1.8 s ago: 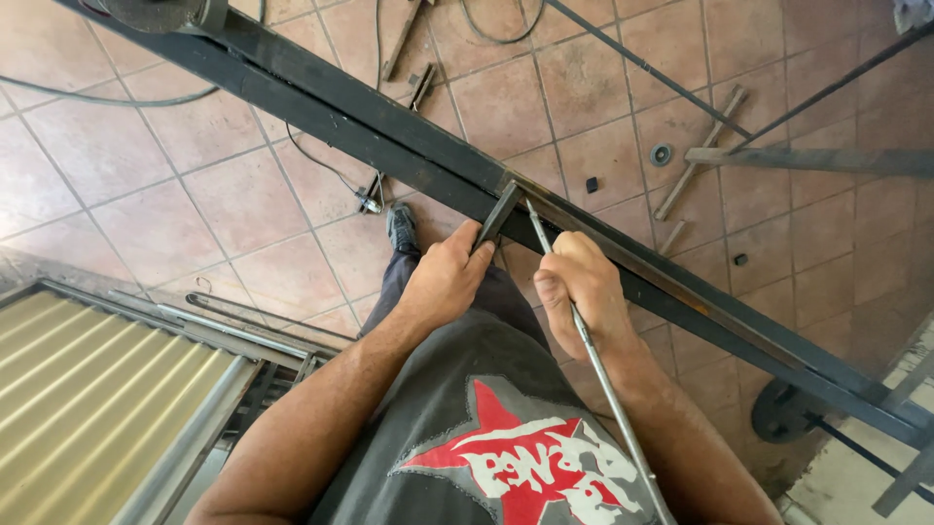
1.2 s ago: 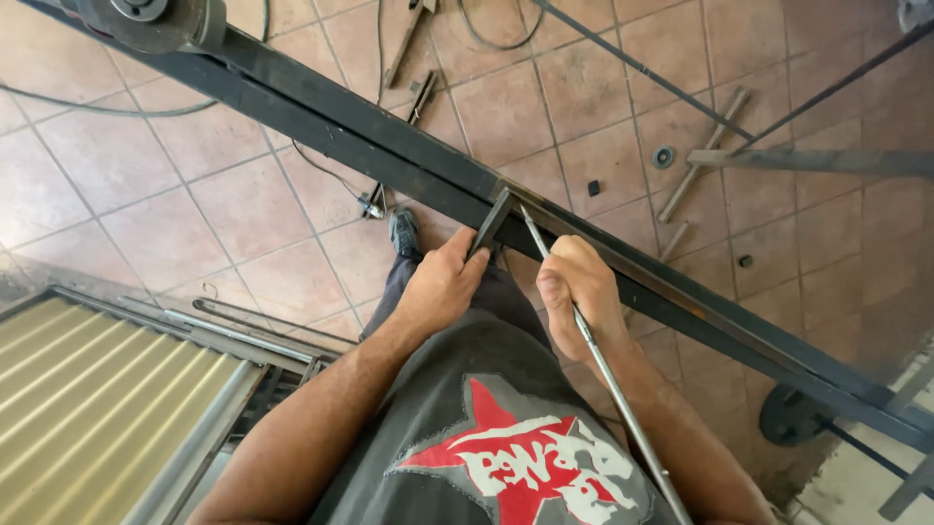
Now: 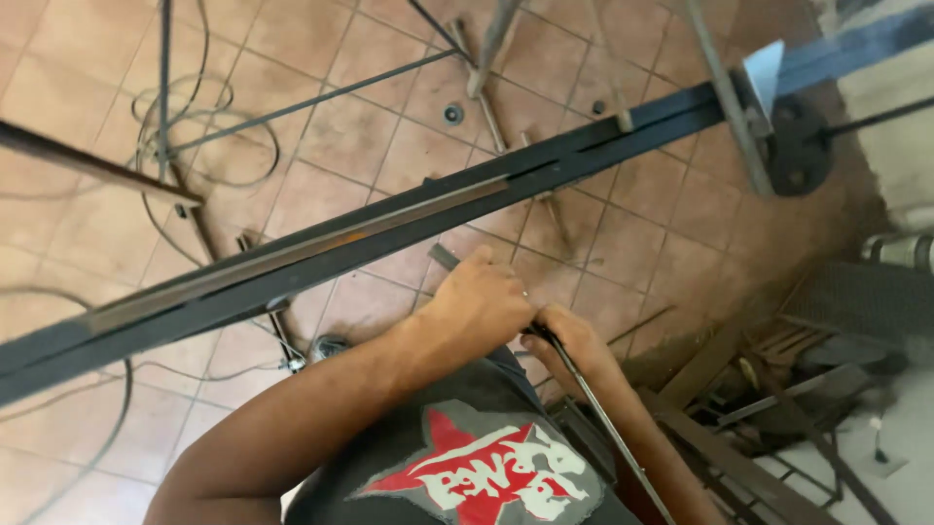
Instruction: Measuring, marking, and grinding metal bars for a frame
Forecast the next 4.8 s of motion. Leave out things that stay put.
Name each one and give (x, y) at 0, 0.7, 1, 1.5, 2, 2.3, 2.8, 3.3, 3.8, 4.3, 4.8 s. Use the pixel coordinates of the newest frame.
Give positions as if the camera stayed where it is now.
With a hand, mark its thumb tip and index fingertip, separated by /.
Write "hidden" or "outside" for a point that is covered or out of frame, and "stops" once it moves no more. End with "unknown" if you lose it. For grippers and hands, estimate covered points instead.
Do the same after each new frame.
short angle-iron piece: (496, 296) (527, 240) (525, 225) (540, 205) (541, 199) (545, 196) (542, 195) (525, 193) (525, 186) (524, 200) (522, 202)
pointed steel scribing rod: (601, 416) (574, 373) (559, 359) (570, 337) (574, 325) (573, 328) (577, 334) (578, 232) (570, 215) (570, 222) (581, 216)
left hand: (520, 306)/(512, 321) (541, 286)/(537, 271) (542, 281)/(532, 264) (559, 258)/(541, 251) (560, 245)/(544, 246) (561, 240)/(547, 245) (561, 241)/(546, 245) (559, 242)/(548, 248) (556, 233)/(533, 248) (545, 246)/(526, 259) (551, 254)/(538, 260)
right hand: (519, 338)/(527, 327) (536, 299)/(539, 293) (526, 294)/(529, 291) (531, 286)/(534, 280) (536, 280)/(537, 277) (537, 283)/(536, 279) (534, 281)/(535, 275) (566, 217)/(553, 248) (537, 183)/(537, 221) (527, 185)/(535, 220) (541, 173)/(536, 218)

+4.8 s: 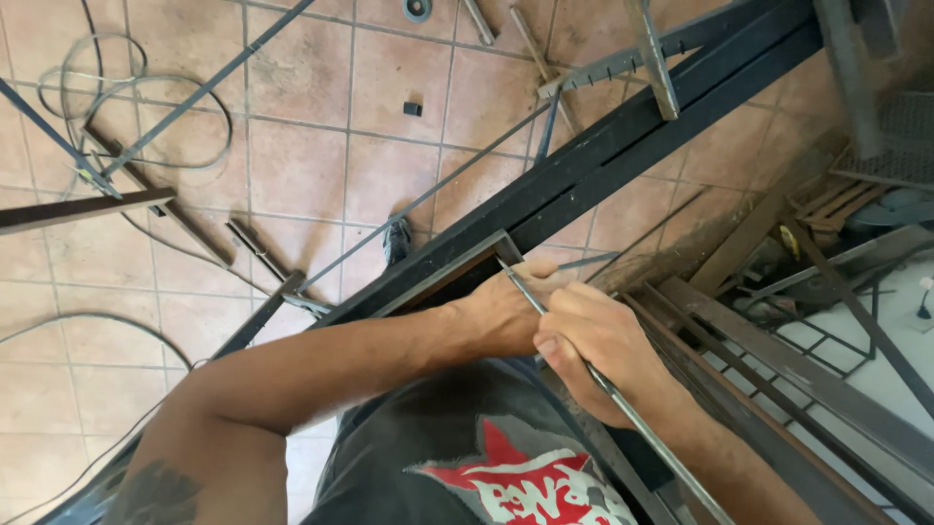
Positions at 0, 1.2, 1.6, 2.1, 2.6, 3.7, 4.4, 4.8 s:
short angle-iron piece: (525, 268) hidden (598, 272) (674, 153) (761, 16) stops
pointed steel scribing rod: (610, 389) (736, 469) (786, 353) (880, 120) outside hidden hidden hidden
left hand: (570, 317)/(555, 326) (588, 378)/(574, 378) (622, 281)/(618, 288) (804, 84)/(795, 88) (803, 76)/(799, 70) (909, 208)/(899, 211) (521, 512)/(518, 503) outside
right hand: (548, 335)/(548, 363) (725, 403)/(657, 389) (763, 323)/(730, 346) (918, 185)/(893, 168) outside outside (513, 496)/(506, 482) outside

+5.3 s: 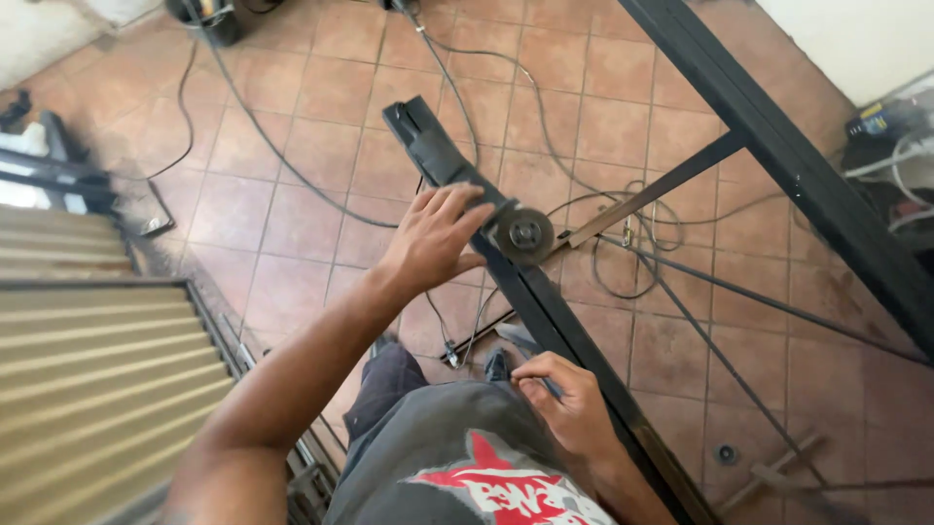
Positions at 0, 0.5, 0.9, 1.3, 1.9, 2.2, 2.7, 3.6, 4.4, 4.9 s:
long rusty angle-iron bar: (671, 474) (671, 474) (671, 474) (671, 474) (692, 494) (678, 501) (698, 499) (698, 511) stops
angle grinder: (474, 201) (379, 90) (372, 232) outside outside outside outside outside outside outside
left hand: (481, 262)/(492, 212) (411, 144)/(420, 125) (364, 277)/(396, 247) outside outside outside outside outside outside outside
right hand: (523, 380)/(515, 381) (408, 305)/(403, 306) (376, 366)/(448, 353) outside outside outside outside outside outside outside

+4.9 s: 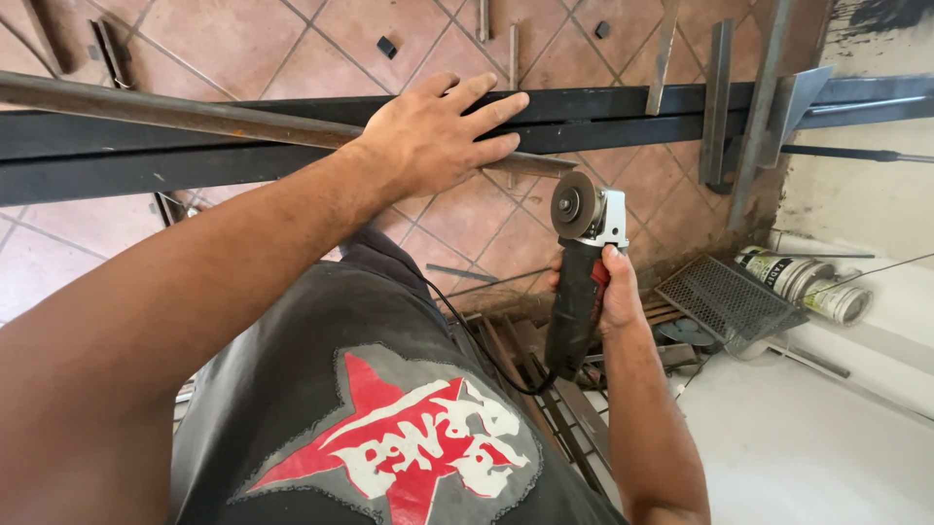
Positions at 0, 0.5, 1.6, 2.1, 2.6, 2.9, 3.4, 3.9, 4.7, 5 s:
long rusty angle-iron bar: (241, 121) (236, 120) (232, 102) (240, 108) (236, 111) (237, 114) (250, 111) (242, 109) (238, 112) (234, 112)
angle grinder: (582, 273) (582, 272) (594, 281) (584, 280) (582, 277) (580, 277) (592, 293) (593, 276) stops
left hand: (477, 157)/(509, 142) (475, 157)/(510, 141) (478, 172)/(518, 141) (475, 169)/(523, 142) (478, 174)/(522, 146) (480, 181)/(523, 145) (491, 180)/(538, 156) (486, 174)/(528, 164) (483, 177)/(528, 164) (481, 181)/(526, 166)
right hand: (604, 248)/(565, 249) (606, 245)/(567, 248) (622, 259)/(576, 256) (612, 256)/(568, 257) (609, 257)/(564, 259) (610, 255)/(562, 263) (624, 274)/(574, 271) (622, 251)/(574, 254) (627, 245)/(579, 251) (625, 244)/(577, 249)

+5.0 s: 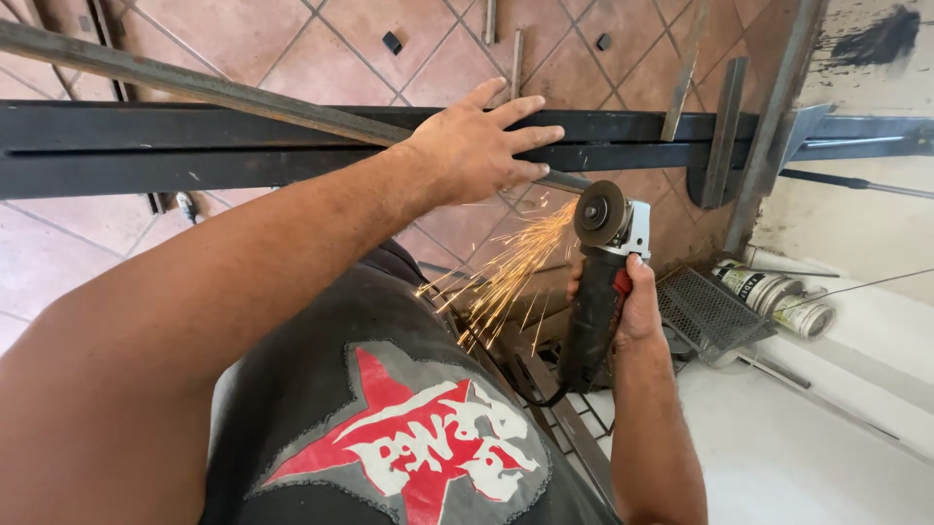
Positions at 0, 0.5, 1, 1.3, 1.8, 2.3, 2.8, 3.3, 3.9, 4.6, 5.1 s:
angle grinder: (601, 280) (599, 280) (600, 278) (602, 274) (598, 276) (595, 281) (597, 278) (595, 276) (595, 275) (594, 273) (573, 292)
right hand: (632, 256)/(584, 258) (631, 254)/(581, 260) (631, 252)/(581, 260) (633, 248)/(587, 256) (629, 249)/(577, 264) (621, 257)/(578, 257) (624, 248)/(579, 258) (623, 245)/(577, 261) (620, 243)/(576, 252) (622, 244)/(577, 255) (595, 265)/(559, 269)

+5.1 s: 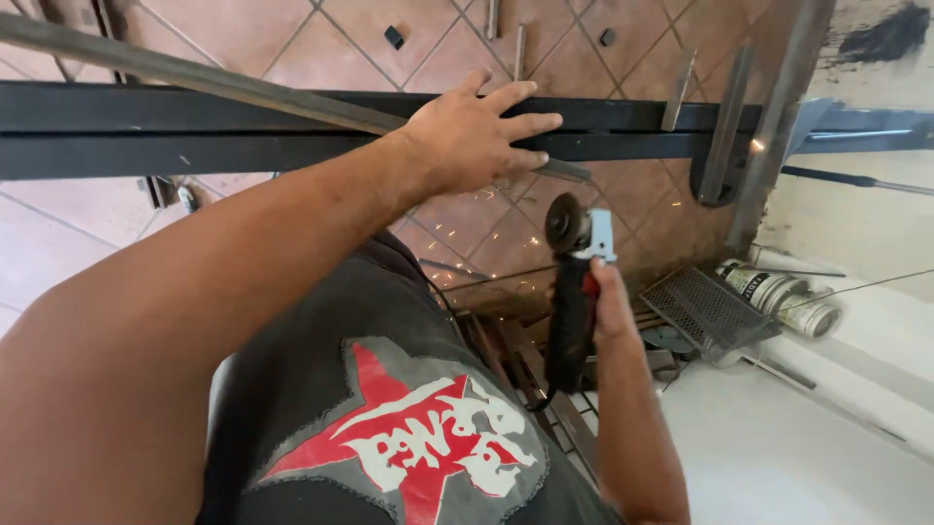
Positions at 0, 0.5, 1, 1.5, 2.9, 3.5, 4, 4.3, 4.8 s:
long rusty angle-iron bar: (263, 95) (276, 112) (281, 100) (267, 49) (326, 100) (315, 111) (309, 106) (303, 104) (295, 103)
angle grinder: (575, 287) (558, 313) (567, 314) (565, 349) (615, 285) (613, 283) stops
left hand: (500, 176)/(543, 163) (497, 184)/(545, 172) (503, 171)/(532, 165) (517, 161)/(512, 157) (576, 173)/(564, 174) (574, 168)/(557, 182) stops
right hand: (597, 261)/(561, 265) (579, 294)/(544, 293) (592, 299)/(557, 287) (595, 330)/(562, 324) (644, 254)/(601, 255) (641, 247)/(597, 256) (641, 245)/(589, 254) stops

